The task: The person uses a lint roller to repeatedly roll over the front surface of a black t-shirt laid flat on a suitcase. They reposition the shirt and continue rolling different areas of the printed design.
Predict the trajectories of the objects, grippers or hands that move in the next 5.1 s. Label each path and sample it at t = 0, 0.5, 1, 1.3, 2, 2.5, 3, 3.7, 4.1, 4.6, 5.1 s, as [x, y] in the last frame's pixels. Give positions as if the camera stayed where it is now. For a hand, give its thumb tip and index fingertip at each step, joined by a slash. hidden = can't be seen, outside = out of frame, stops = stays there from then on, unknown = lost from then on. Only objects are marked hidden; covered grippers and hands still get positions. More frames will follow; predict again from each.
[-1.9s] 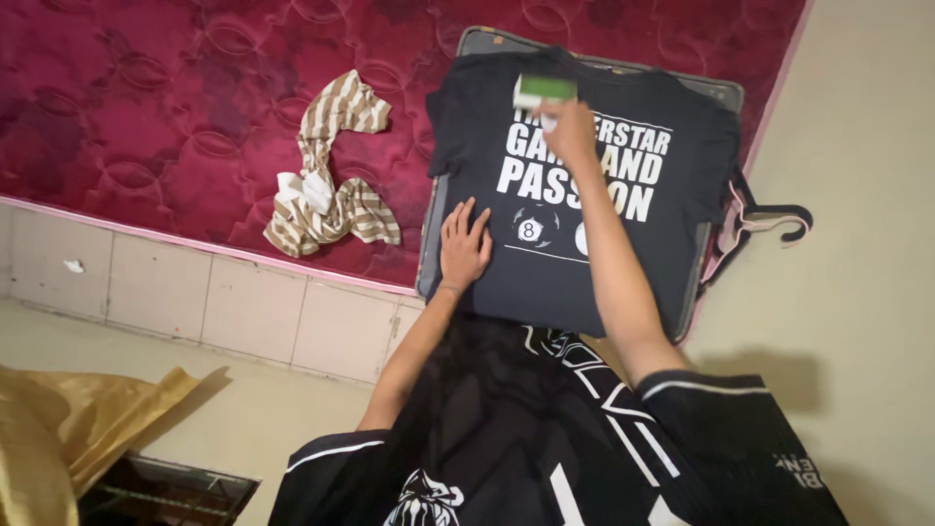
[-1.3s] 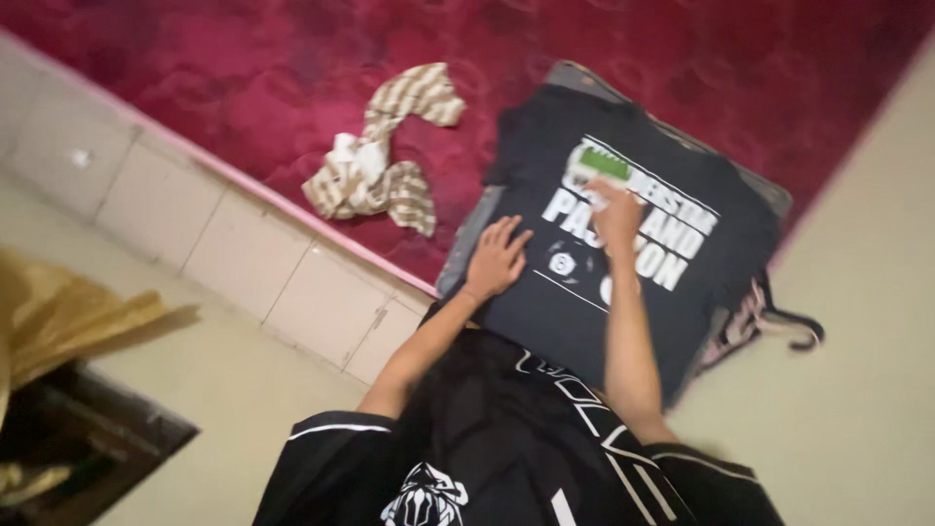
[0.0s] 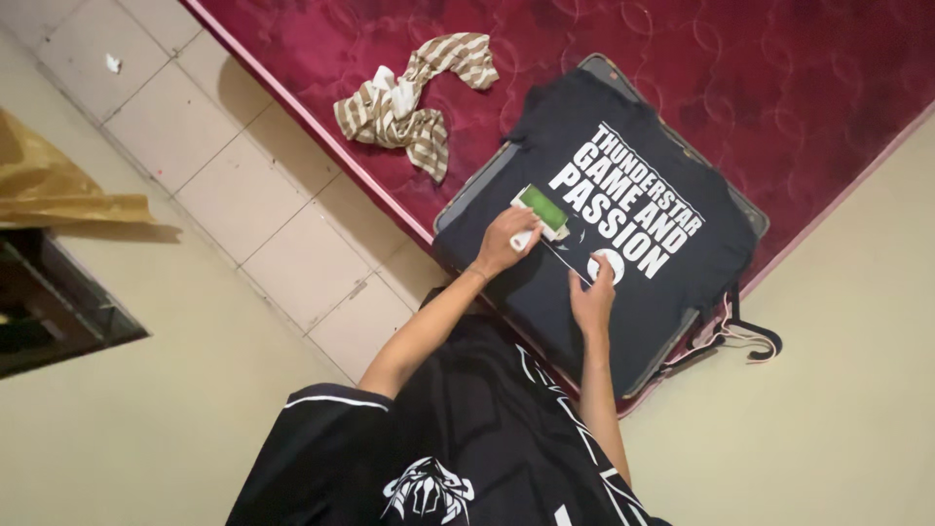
green and white lint roller: [536, 218] [484, 273] [530, 216] [501, 255] [543, 208] [516, 260] [549, 224] [512, 217] [508, 222] [507, 224] [502, 234]
left hand: [539, 230]/[536, 224] [482, 293]/[483, 283] [533, 233]/[531, 228] [501, 273]/[500, 267] [545, 222]/[544, 214] [513, 276]/[515, 268] [548, 233]/[547, 228] [510, 233]/[511, 224] [506, 238]/[507, 229] [505, 242]/[505, 233] [499, 252]/[499, 244]
right hand: [572, 270]/[595, 253] [583, 286]/[610, 275] [587, 284]/[614, 273] [587, 282]/[613, 272] [590, 286]/[615, 276] [600, 293]/[628, 284] [595, 294]/[622, 286] [593, 306]/[621, 297] stops

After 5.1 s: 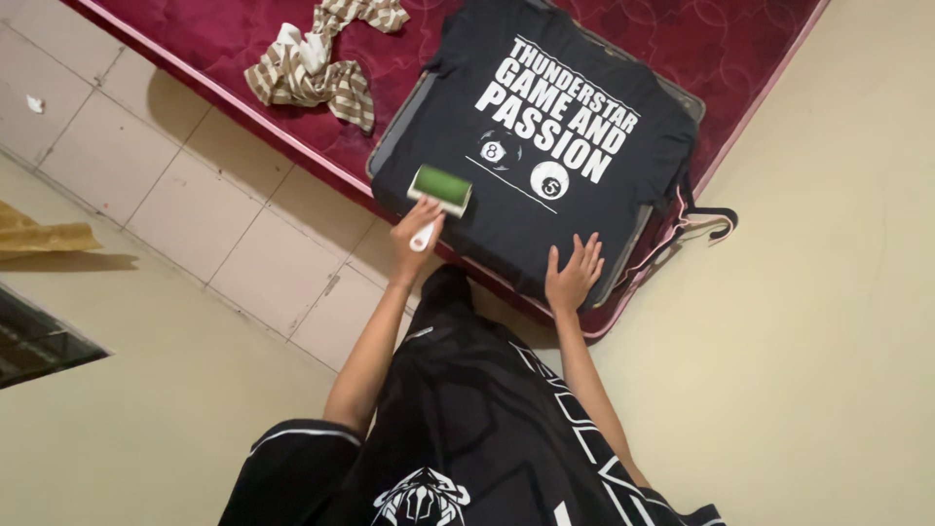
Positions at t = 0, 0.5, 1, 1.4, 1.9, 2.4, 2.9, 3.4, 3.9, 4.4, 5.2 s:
green and white lint roller: [437, 197] [441, 171] [433, 203] [450, 156] [430, 226] [449, 160] [439, 198] [439, 207] [448, 176] [438, 195] [462, 153]
left hand: [439, 216]/[437, 208] [449, 185]/[446, 176] [437, 223]/[433, 216] [454, 178]/[453, 170] [434, 247]/[433, 239] [457, 179]/[454, 173] [444, 224]/[442, 213] [443, 230]/[440, 221] [452, 198]/[449, 190] [440, 216]/[438, 209] [466, 167]/[464, 159]

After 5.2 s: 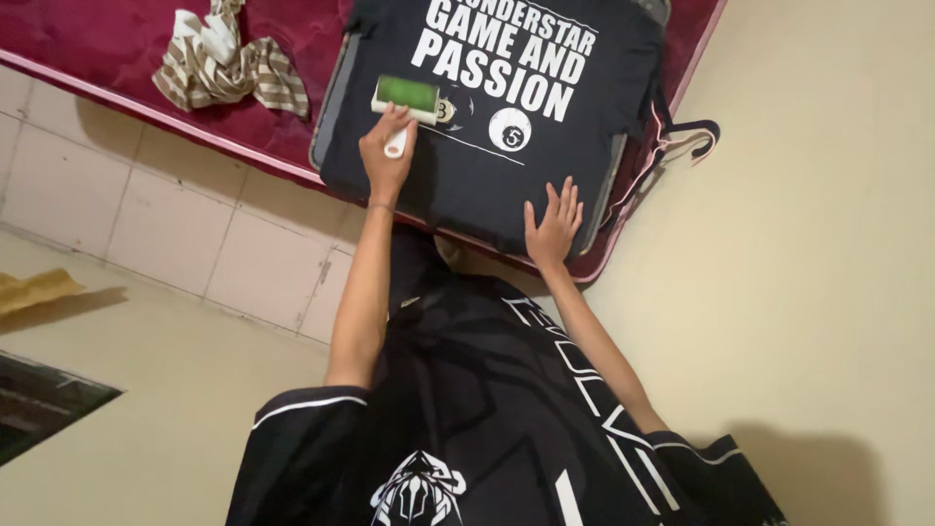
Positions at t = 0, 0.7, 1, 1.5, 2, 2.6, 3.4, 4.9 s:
green and white lint roller: [405, 105] [414, 127] [410, 144] [411, 147] [407, 175] [414, 120] [480, 177] [534, 132]
left hand: [413, 120]/[409, 112] [421, 145]/[419, 137] [418, 163]/[415, 156] [418, 168]/[414, 160] [414, 199]/[410, 190] [411, 151]/[419, 134] [468, 202]/[468, 173] [412, 194]/[396, 163]
right hand: [529, 205]/[550, 185] [536, 208]/[559, 190] [533, 208]/[554, 190] [532, 206]/[555, 188] [531, 210]/[553, 192] [529, 206]/[554, 187] [474, 206]/[471, 182] [534, 128]/[538, 125]

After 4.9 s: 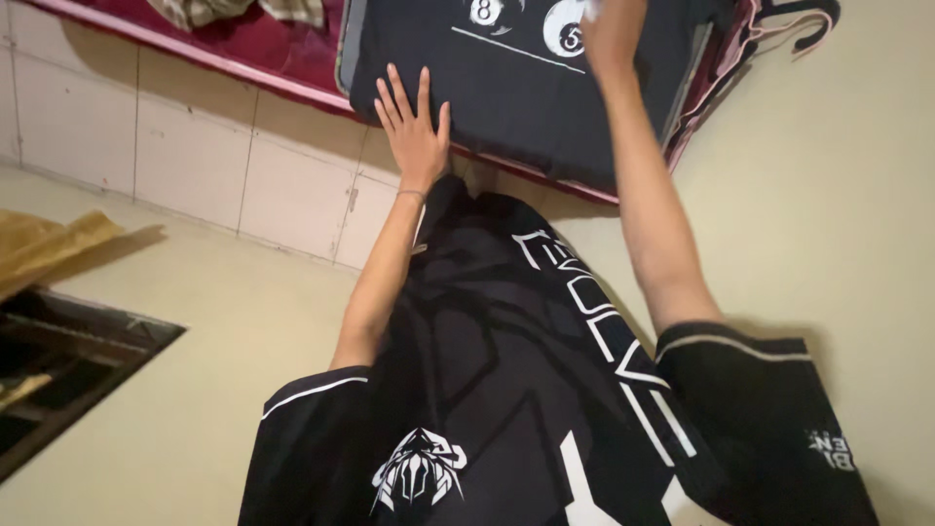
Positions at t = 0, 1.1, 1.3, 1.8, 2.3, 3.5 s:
green and white lint roller: [592, 9] [614, 47] [569, 134] [581, 70] hidden [622, 50]
left hand: [445, 106]/[423, 69] [502, 130]/[508, 87] [494, 123]/[506, 79] [480, 97]/[511, 47] [477, 99]/[507, 50] [473, 110]/[506, 44]
right hand: [592, 4]/outside [610, 47]/[610, 31] [560, 169]/[554, 152] [571, 107]/[567, 83] unknown

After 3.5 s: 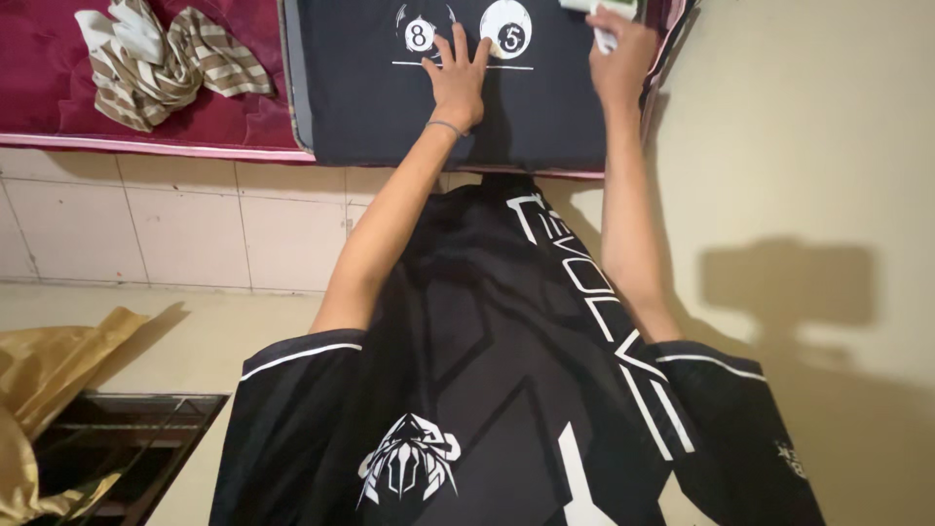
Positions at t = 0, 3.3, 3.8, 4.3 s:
green and white lint roller: [600, 10] hidden outside hidden

